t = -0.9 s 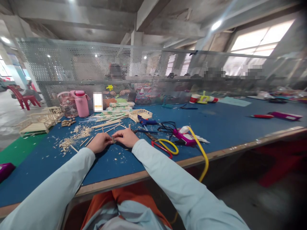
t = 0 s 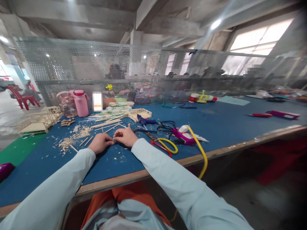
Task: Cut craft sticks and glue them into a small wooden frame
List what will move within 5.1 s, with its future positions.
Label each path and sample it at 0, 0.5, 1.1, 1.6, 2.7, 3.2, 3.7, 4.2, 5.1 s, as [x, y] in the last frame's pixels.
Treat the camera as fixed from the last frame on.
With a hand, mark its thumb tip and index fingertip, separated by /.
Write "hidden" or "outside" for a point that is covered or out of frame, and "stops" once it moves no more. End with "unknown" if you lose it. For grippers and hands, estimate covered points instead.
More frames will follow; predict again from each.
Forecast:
scissors with red and yellow handles: [159, 142] [159, 142] [159, 142] [159, 142] [159, 142] [156, 142] [159, 145] [156, 143] [133, 135]
left hand: [114, 142]/[114, 143] [115, 142]/[114, 143] [114, 142]/[113, 143] [114, 142]/[114, 142] [118, 139]/[111, 126] [118, 140]/[118, 137] [117, 139]/[117, 139] [117, 138]/[117, 134] [117, 139]/[118, 139]
right hand: [114, 139]/[114, 138] [114, 140]/[113, 139] [114, 140]/[110, 133] [113, 139]/[109, 136] [125, 132]/[119, 124] [153, 141]/[153, 135] [162, 150]/[156, 140] [158, 146]/[152, 140] [127, 139]/[128, 133]

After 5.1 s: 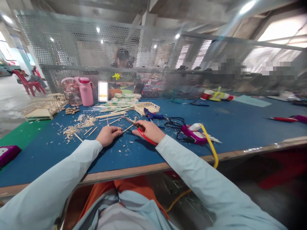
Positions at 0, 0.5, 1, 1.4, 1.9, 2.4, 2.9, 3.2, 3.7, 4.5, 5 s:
scissors with red and yellow handles: [141, 128] [141, 123] [131, 118] [132, 120] [131, 119] [134, 122] [140, 114] [135, 115] [135, 118] [139, 128] [138, 127]
short wooden stick piece: hidden [118, 124] [119, 117] [120, 119] [118, 118] [118, 118] [118, 120] [120, 123] [121, 125] [121, 125] hidden
left hand: [122, 132]/[123, 131] [121, 124]/[122, 126] [119, 116]/[121, 118] [120, 116]/[122, 118] [120, 116]/[122, 118] [122, 117]/[123, 114] [122, 120]/[123, 120] [123, 123]/[124, 123] [125, 125]/[125, 128] stops
right hand: [132, 132]/[134, 126] [133, 126]/[135, 122] [120, 117]/[125, 114] [120, 120]/[125, 115] [119, 123]/[125, 115] [120, 123]/[127, 116] [128, 117]/[132, 109] [127, 122]/[128, 113] [126, 124]/[126, 115] [140, 128]/[133, 124] [140, 130]/[134, 123]

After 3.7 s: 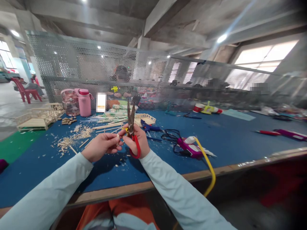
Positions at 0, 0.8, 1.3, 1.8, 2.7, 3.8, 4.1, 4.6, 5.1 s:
scissors with red and yellow handles: [131, 131] [136, 141] [135, 140] [134, 139] [134, 140] [135, 140] [133, 141] [134, 131] [127, 129]
short wooden stick piece: [118, 138] [118, 138] hidden hidden hidden hidden hidden [116, 134] [114, 130]
left hand: [122, 138]/[122, 140] [122, 138]/[122, 140] [123, 139]/[123, 139] [119, 140]/[124, 138] [120, 139]/[123, 139] [120, 141]/[123, 142] [119, 141]/[122, 142] [120, 134]/[121, 133] [115, 128]/[117, 127]
right hand: [123, 137]/[123, 128] [137, 141]/[130, 137] [137, 143]/[130, 136] [135, 144]/[129, 135] [135, 144]/[128, 135] [137, 144]/[129, 136] [135, 145]/[128, 139] [125, 136]/[125, 131] [115, 132]/[122, 124]

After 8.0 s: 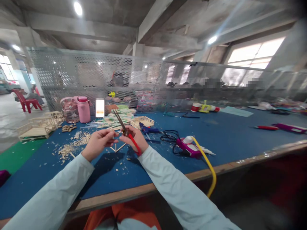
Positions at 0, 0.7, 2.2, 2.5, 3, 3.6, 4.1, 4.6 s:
scissors with red and yellow handles: [127, 133] [131, 137] [131, 141] stops
left hand: [117, 133]/[117, 136] [118, 141]/[117, 140] [118, 143]/[121, 141] [117, 144]/[122, 143] [118, 143]/[120, 145] [117, 142]/[118, 145] [117, 145]/[117, 149] [116, 143]/[117, 148]
right hand: [119, 139]/[120, 131] [132, 138]/[126, 134] [132, 146]/[124, 139] [132, 147]/[124, 139] [131, 148]/[124, 142] [130, 144]/[124, 138] stops

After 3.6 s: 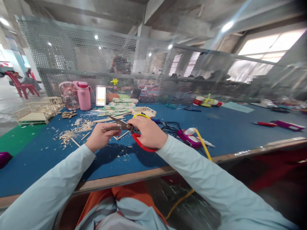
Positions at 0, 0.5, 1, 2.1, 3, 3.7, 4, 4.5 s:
scissors with red and yellow handles: [133, 129] [134, 130] [133, 131] [134, 130] [133, 131] [133, 132] [163, 149] [173, 145]
short wooden stick piece: hidden hidden hidden hidden hidden [120, 131] [110, 119] [110, 121]
left hand: [120, 130]/[122, 133] [120, 133]/[120, 137] [120, 131]/[120, 136] [122, 132]/[122, 137] [123, 135]/[120, 142] [122, 132]/[122, 133] [112, 118]/[113, 118] [115, 121]/[114, 124]
right hand: [134, 133]/[128, 127] [133, 134]/[127, 129] [133, 133]/[127, 129] [134, 134]/[127, 127] [133, 136]/[126, 129] [133, 133]/[129, 131] [165, 153]/[161, 145] [170, 141]/[167, 136]

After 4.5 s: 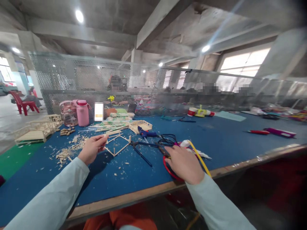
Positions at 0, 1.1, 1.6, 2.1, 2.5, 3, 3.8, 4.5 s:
short wooden stick piece: [106, 137] [109, 146] [113, 150] [113, 149] [113, 149] hidden hidden hidden
left hand: [110, 136]/[109, 139] [111, 148]/[110, 146] [114, 152]/[113, 150] [114, 151]/[114, 146] [114, 151]/[115, 146] [114, 149]/[115, 147] stops
right hand: [165, 154]/[161, 150] [117, 151]/[117, 151] [114, 154]/[113, 152] [113, 153]/[112, 152] [114, 154]/[112, 153] [113, 154]/[114, 155] [113, 154]/[112, 153] [116, 150]/[115, 148]

